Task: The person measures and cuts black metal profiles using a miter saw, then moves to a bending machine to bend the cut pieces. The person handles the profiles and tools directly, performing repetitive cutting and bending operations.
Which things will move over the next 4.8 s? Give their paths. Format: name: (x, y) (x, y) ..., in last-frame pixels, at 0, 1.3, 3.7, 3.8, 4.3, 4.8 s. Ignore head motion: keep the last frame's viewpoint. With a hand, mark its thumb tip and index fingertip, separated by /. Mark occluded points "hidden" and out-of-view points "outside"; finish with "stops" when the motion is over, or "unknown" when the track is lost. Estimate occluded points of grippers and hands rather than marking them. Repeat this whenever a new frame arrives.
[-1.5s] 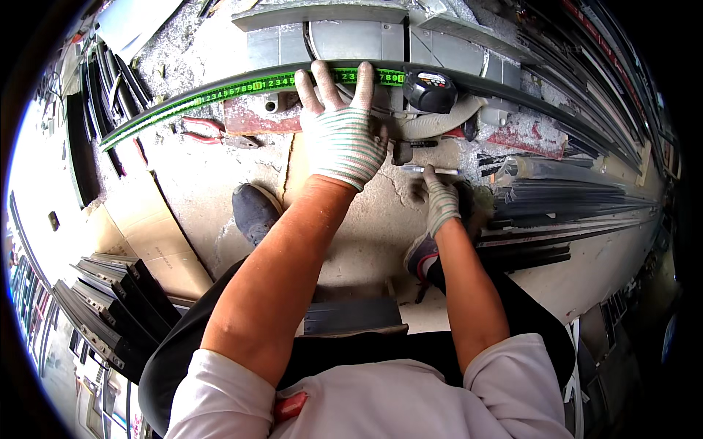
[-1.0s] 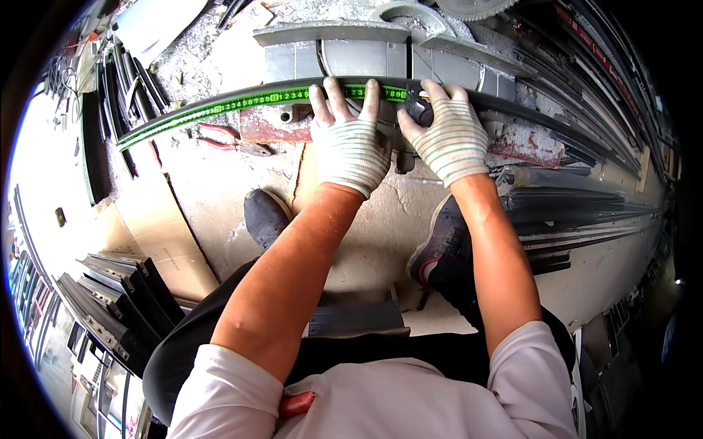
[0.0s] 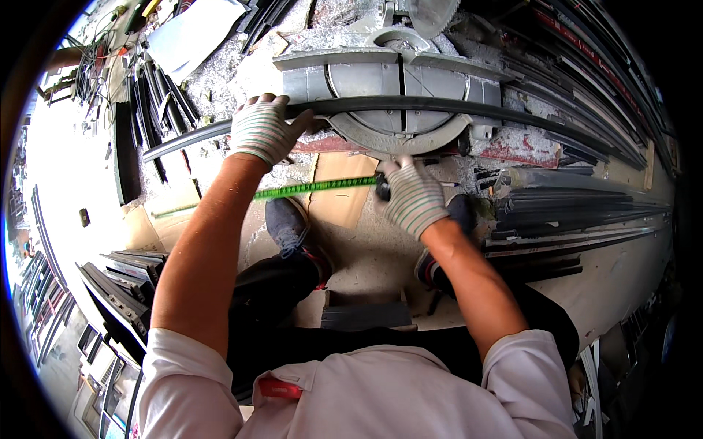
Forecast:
long black metal profile: (439, 104) (441, 84) (420, 73) (406, 73) (398, 72) (397, 72)
miter saw head with blue handle: (433, 13) (433, 13) (476, 17) (473, 32) (460, 70) (464, 79)
left hand: (306, 116)/(284, 102) (302, 88)/(279, 76) (318, 80)/(286, 71) (309, 86)/(278, 75) stops
right hand: (380, 198)/(389, 170) (521, 94)/(516, 103) unknown

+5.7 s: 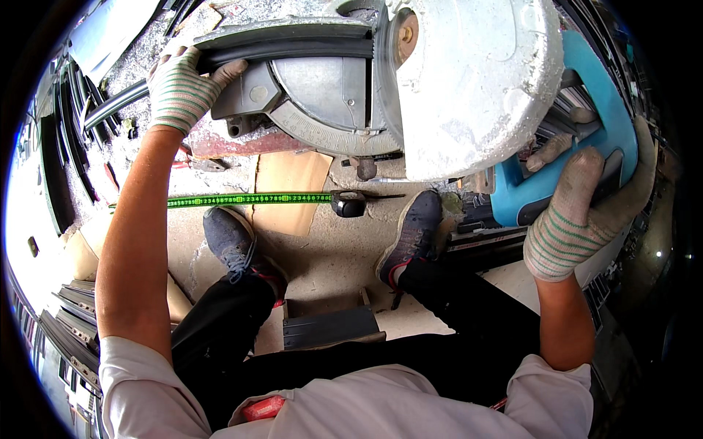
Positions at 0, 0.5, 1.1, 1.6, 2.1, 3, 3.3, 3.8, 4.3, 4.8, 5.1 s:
miter saw head with blue handle: (475, 79) (483, 71) (475, 58) (468, 56) (464, 59) (464, 61) (462, 61) (462, 63) stops
right hand: (581, 148)/(635, 119) (600, 141)/(621, 97) (596, 128)/(630, 98) (584, 135)/(618, 106) (574, 137)/(616, 109) (572, 139)/(620, 112) (570, 138)/(617, 111) (573, 143)/(605, 109) (568, 142)/(621, 118) (573, 154)/(592, 115) (566, 153)/(591, 119)

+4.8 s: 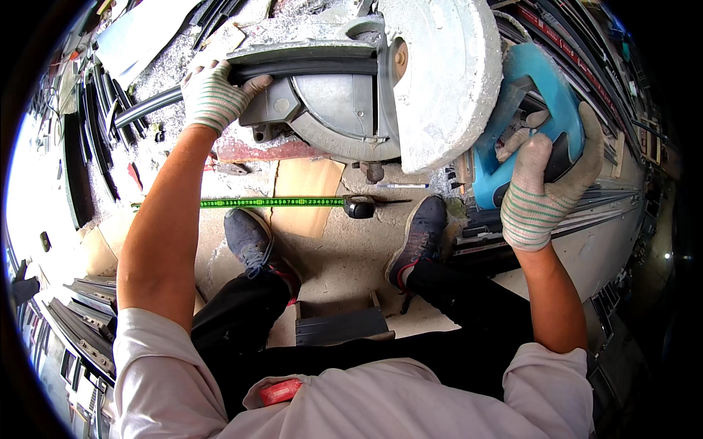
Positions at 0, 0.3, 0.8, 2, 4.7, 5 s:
long black metal profile: (367, 67) (367, 66) (367, 67) (366, 67) (491, 96) (491, 96)
shorter black metal profile: hidden hidden hidden hidden (232, 116) (226, 155)
miter saw head with blue handle: (444, 77) (444, 78) (440, 80) (436, 84) outside (440, 0)
left hand: (271, 83)/(232, 69) (271, 83)/(232, 69) (270, 85)/(231, 69) (269, 84)/(232, 70) (226, 138)/(213, 134) (229, 174)/(220, 174)
right hand: (540, 136)/(563, 105) (535, 137)/(563, 109) (534, 138)/(565, 111) (524, 145)/(562, 116) unknown

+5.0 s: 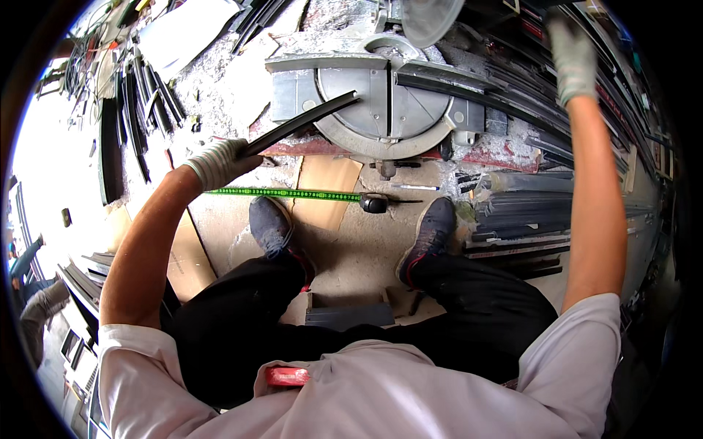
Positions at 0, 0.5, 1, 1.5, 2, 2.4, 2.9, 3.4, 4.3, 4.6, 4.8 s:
long black metal profile: (489, 101) (482, 99) (470, 115) (432, 135) (412, 159) (397, 157) (394, 163) (386, 153) (366, 150) (351, 145) (341, 146)
shorter black metal profile: (258, 146) (277, 166) (295, 165) (292, 166) (285, 174) (304, 168) (309, 171) (288, 161) (309, 155) (299, 150) (284, 151)
left hand: (260, 163)/(252, 163) (278, 178)/(271, 175) (298, 171)/(286, 179) (297, 174)/(282, 179) (293, 193)/(293, 170) (299, 187)/(309, 163) (307, 186)/(316, 170) (279, 176)/(273, 165) (310, 173)/(301, 129) (240, 128)/(224, 104) (175, 129)/(185, 122)
right hand: (552, 16)/(560, 16) (485, 110)/(492, 92) (475, 125)/(477, 106) (438, 149)/(440, 125) (417, 174)/(415, 147) (423, 166)/(416, 142) (411, 173)/(403, 149) (401, 166)/(400, 142) (369, 157)/(375, 137) (365, 151)/(369, 135) (361, 151)/(367, 137)

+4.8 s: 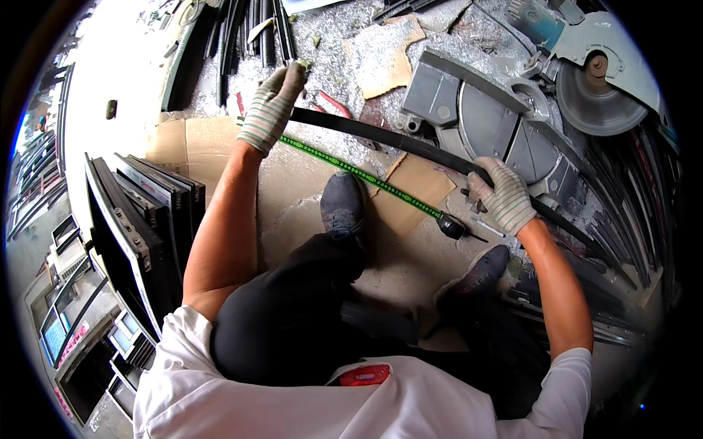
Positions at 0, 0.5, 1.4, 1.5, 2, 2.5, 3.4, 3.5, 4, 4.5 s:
long black metal profile: (467, 168) (468, 167) (470, 168) (470, 167) (471, 171) (468, 172) (466, 173) (467, 174) (540, 203) (540, 170)
shorter black metal profile: (406, 143) (432, 152) (431, 149) (432, 149) (437, 153) (434, 155) (433, 158) (433, 158) (437, 154) (451, 118)
left hand: (300, 64)/(307, 62) (368, 78)/(403, 93) (382, 114)/(412, 130) (384, 114)/(413, 131) (380, 113)/(398, 157) (379, 113)/(398, 164) (382, 119)/(399, 158) (382, 120)/(398, 159) (404, 141)/(399, 135) (341, 76)/(341, 80)
right hand: (472, 177)/(478, 166) (460, 171)/(470, 156) (468, 173)/(476, 157) (467, 176)/(476, 156) (473, 178)/(476, 153) (467, 181)/(469, 137) (465, 184)/(468, 142) (465, 184)/(469, 149) (452, 173)/(461, 145) (448, 143)/(463, 133)

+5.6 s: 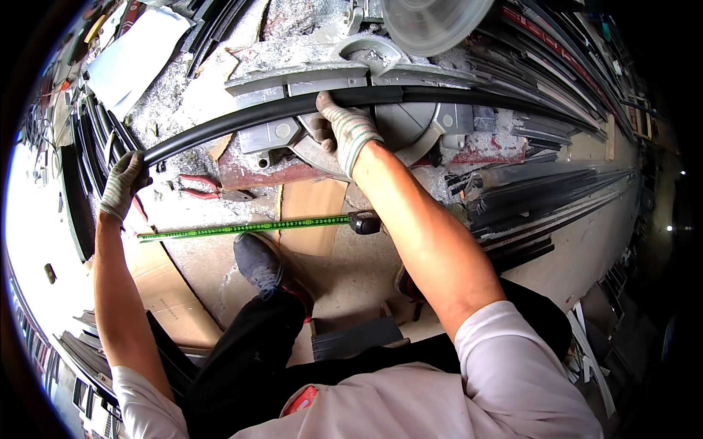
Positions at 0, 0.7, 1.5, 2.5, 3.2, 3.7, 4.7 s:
long black metal profile: (439, 95) (424, 91) (425, 92) (415, 88) stops
shorter black metal profile: (269, 111) (262, 107) (272, 102) (257, 98) stops
left hand: (139, 154)/(146, 156) (139, 144)/(139, 138) (238, 107)/(229, 109) (218, 107)/(209, 111) (237, 102)/(230, 100) stops

